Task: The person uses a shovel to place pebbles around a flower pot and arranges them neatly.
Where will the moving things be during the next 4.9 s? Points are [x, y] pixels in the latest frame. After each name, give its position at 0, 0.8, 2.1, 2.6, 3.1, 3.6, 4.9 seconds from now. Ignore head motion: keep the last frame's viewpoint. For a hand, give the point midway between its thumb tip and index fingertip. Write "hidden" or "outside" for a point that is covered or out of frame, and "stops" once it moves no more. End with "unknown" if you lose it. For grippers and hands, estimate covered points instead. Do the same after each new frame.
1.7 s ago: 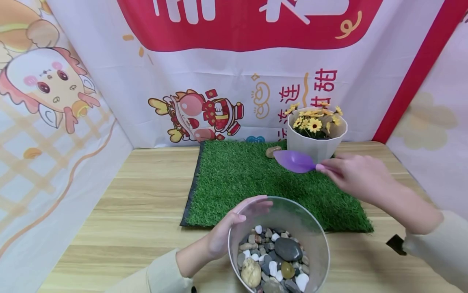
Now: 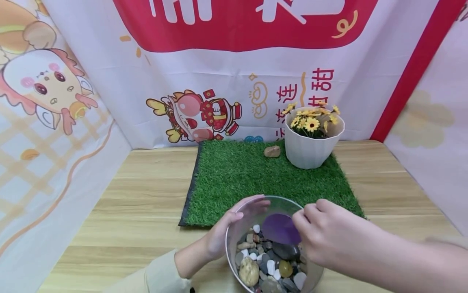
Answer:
purple garden shovel: [287, 230] [293, 236] [281, 243] [279, 243] [276, 244] [279, 243] [296, 209]
large flat dark gray stone: [286, 251] [276, 250] [257, 249] [246, 248] [245, 249] [245, 247] [264, 206]
right hand: [300, 226] [311, 228] [292, 237] [289, 236] [287, 238] [295, 238] [322, 208]

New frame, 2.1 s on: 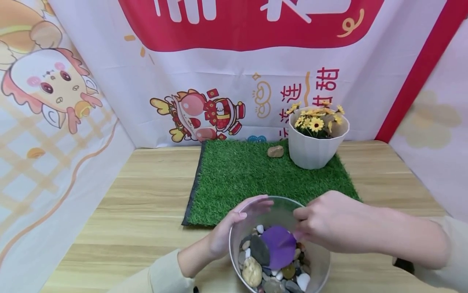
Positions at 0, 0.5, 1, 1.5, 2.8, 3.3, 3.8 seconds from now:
purple garden shovel: [284, 244] [281, 244] [279, 245] [281, 244] [299, 210] [306, 183] [309, 171]
large flat dark gray stone: [260, 250] [249, 248] [247, 250] [248, 248] [267, 206] [276, 175] [282, 164]
right hand: [295, 238] [292, 237] [290, 240] [298, 239] [326, 210] [326, 187] [326, 176]

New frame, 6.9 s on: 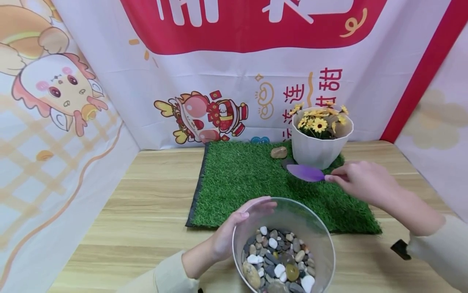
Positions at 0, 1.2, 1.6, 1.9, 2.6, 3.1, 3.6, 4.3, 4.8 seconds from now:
purple garden shovel: [312, 174] [300, 188] [298, 205] [290, 222] [284, 225] [282, 253] [283, 260] [283, 268] [282, 263]
right hand: [323, 180] [328, 197] [326, 208] [314, 218] [303, 223] [303, 245] [303, 246] [300, 259] [296, 251]

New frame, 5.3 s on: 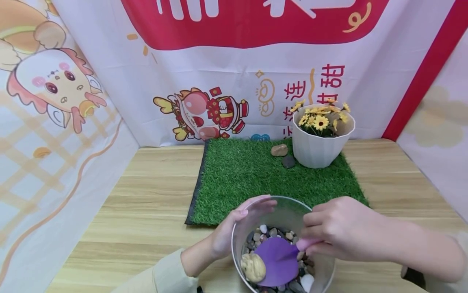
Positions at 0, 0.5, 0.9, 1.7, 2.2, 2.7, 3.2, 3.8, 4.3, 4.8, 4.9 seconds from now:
purple garden shovel: [283, 258] [284, 249] [289, 248] [300, 220] [310, 194] [322, 183] [323, 180] stops
large beige stone: [253, 267] [251, 256] [256, 250] [264, 217] [280, 187] [294, 175] [302, 173] [302, 171] [302, 171] [306, 172] [306, 171]
right hand: [297, 247] [302, 242] [310, 241] [324, 220] [337, 198] [340, 189] [338, 185] [334, 182] stops

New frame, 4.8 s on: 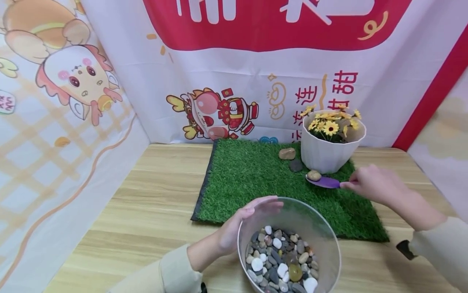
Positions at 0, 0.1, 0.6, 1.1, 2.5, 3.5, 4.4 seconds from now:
purple garden shovel: [331, 183] [330, 182] [330, 184] [331, 189] [331, 177] [299, 226] [295, 227]
right hand: [341, 190] [340, 189] [342, 190] [345, 196] [360, 186] [325, 226] [308, 210]

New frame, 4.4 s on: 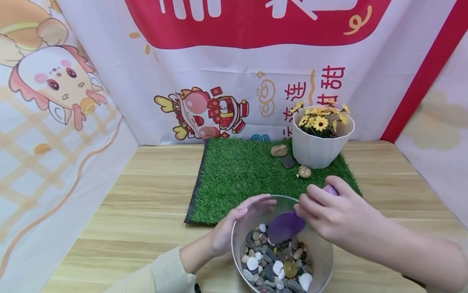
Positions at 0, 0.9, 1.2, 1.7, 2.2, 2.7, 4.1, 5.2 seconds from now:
purple garden shovel: [290, 225] [293, 240] [292, 243] [291, 242] [293, 243] [295, 247] [283, 254] [280, 243]
round amber stone: [290, 269] [290, 269] [294, 274] [292, 272] [292, 271] [289, 273] [263, 272] [259, 255]
small cream oval pebble: hidden hidden hidden hidden hidden hidden [252, 274] [242, 257]
right hand: [301, 207] [306, 221] [304, 225] [300, 224] [299, 228] [299, 231] [294, 237] [300, 230]

